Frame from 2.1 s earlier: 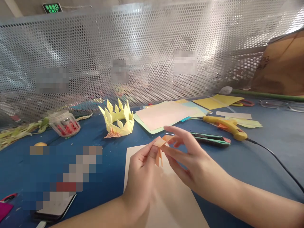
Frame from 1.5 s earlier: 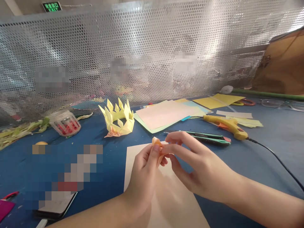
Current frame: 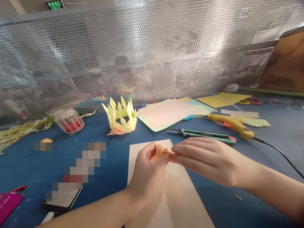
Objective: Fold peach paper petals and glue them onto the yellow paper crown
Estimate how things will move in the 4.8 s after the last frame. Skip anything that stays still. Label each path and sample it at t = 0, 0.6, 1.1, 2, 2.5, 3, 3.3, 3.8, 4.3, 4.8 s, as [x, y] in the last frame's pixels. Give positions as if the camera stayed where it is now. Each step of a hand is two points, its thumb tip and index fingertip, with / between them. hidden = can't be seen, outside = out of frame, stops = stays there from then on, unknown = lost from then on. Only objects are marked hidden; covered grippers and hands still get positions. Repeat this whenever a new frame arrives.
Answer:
left hand: [172, 148]/[160, 161] [168, 149]/[169, 159] [169, 146]/[167, 158] [177, 151]/[168, 160] [171, 148]/[170, 158] [171, 153]/[167, 158] [169, 148]/[171, 156] [177, 151]/[173, 158] [181, 150]/[165, 166] [180, 152]/[180, 158]
right hand: [185, 160]/[171, 168] [171, 150]/[178, 157] [170, 150]/[171, 152] [170, 150]/[172, 152] [171, 146]/[172, 151] [174, 150]/[171, 161] [171, 146]/[172, 154] [171, 149]/[175, 154] [172, 150]/[170, 145] [172, 143]/[172, 151]

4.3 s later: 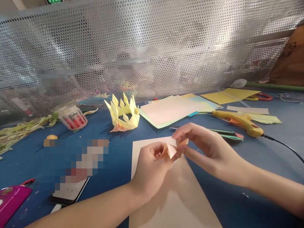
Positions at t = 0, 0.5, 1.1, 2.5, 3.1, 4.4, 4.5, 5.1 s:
folded peach paper flower: [172, 149] [173, 147] [175, 148] [172, 141] [179, 146] [175, 140] [172, 138] [179, 145]
left hand: [186, 147]/[170, 163] [186, 149]/[186, 155] [185, 146]/[185, 155] [168, 138]/[172, 152] [172, 144]/[172, 160] [173, 142]/[175, 153] [172, 141]/[174, 151] [180, 145]/[181, 153]
right hand: [178, 146]/[175, 142] [177, 140]/[177, 147] [180, 143]/[184, 149] [176, 146]/[178, 163] [175, 157]/[173, 169] [171, 160]/[172, 168] [172, 153]/[176, 159] [177, 148]/[182, 145]

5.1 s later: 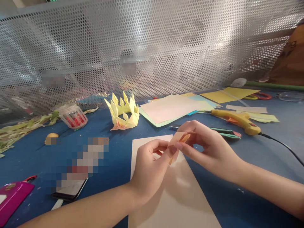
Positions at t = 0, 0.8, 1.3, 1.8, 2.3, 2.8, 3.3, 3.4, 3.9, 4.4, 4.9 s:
folded peach paper flower: [177, 142] [175, 137] [177, 138] [176, 140] [175, 141] [179, 138] [183, 142] [183, 141] [178, 139] [177, 143] [178, 145]
left hand: [178, 142]/[179, 150] [176, 143]/[181, 134] [175, 142]/[178, 134] [175, 144]/[184, 137] [175, 146]/[181, 131] [177, 149]/[187, 131] [174, 146]/[180, 135] [173, 144]/[178, 134] [169, 139]/[177, 131] [170, 140]/[184, 141] [175, 140]/[187, 146]
right hand: [175, 145]/[180, 143] [183, 136]/[182, 135] [185, 136]/[179, 136] [185, 147]/[176, 151] [179, 144]/[180, 150] [187, 141]/[176, 144] [189, 141]/[183, 146] [189, 139]/[185, 145] [185, 134]/[188, 141] [183, 136]/[184, 142] [183, 135]/[186, 145]

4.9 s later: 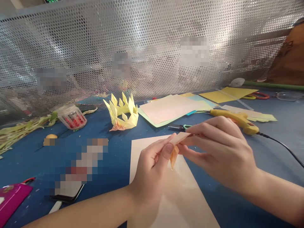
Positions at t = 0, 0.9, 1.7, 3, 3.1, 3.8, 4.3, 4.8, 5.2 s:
folded peach paper flower: [176, 145] [165, 137] [166, 141] [167, 141] [166, 137] [159, 137] [160, 137] [165, 139] [169, 138]
left hand: [173, 140]/[185, 147] [166, 135]/[178, 144] [169, 141]/[169, 149] [172, 141]/[160, 133] [170, 139]/[156, 130] [167, 139]/[161, 135] [168, 141]/[165, 136] [172, 139]/[165, 135] [177, 143]/[170, 135]
right hand: [182, 136]/[184, 145] [173, 146]/[169, 144] [173, 145]/[176, 149] [173, 137]/[173, 137] [172, 139]/[171, 135] [169, 144]/[165, 142] [166, 148]/[159, 135] [168, 145]/[163, 140] [170, 144]/[170, 143]

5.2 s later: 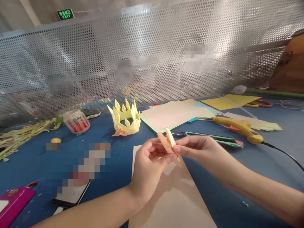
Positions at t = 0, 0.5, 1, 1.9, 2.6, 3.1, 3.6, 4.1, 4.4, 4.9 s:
folded peach paper flower: [170, 146] [170, 147] [168, 146] [172, 144] [170, 149] [175, 150] [174, 149] [177, 152] [173, 151] [172, 152]
left hand: [178, 152]/[171, 143] [172, 146]/[171, 151] [169, 146]/[170, 154] [179, 149]/[177, 161] [171, 144]/[169, 149] [175, 145]/[174, 149] [177, 145]/[176, 152] [179, 148]/[180, 160] [175, 144]/[172, 157] [176, 146]/[165, 160]
right hand: [171, 152]/[171, 151] [169, 147]/[171, 159] [167, 155]/[170, 165] [170, 148]/[173, 156] [169, 153]/[173, 162] [173, 146]/[169, 156] [172, 145]/[175, 153] [174, 151]/[181, 153] [180, 140]/[181, 140] [242, 105]/[240, 102]

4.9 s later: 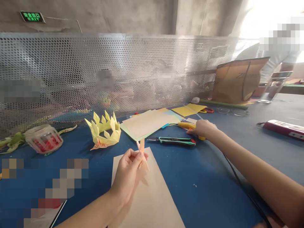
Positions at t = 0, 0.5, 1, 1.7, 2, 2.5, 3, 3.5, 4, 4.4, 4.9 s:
yellow hot glue gun: [193, 128] [190, 106] [167, 129] [164, 137] [165, 141] [165, 144] [164, 139] [166, 146] [166, 141] [167, 150] [167, 141]
right hand: [189, 113]/[189, 111] [186, 114]/[187, 111] [166, 137]/[173, 135] [168, 139]/[170, 139] [165, 140]/[170, 141] [164, 143]/[169, 143] [165, 139]/[169, 141] [164, 145]/[166, 142] [166, 141]/[168, 140] [164, 145]/[167, 146] [165, 139]/[169, 140]

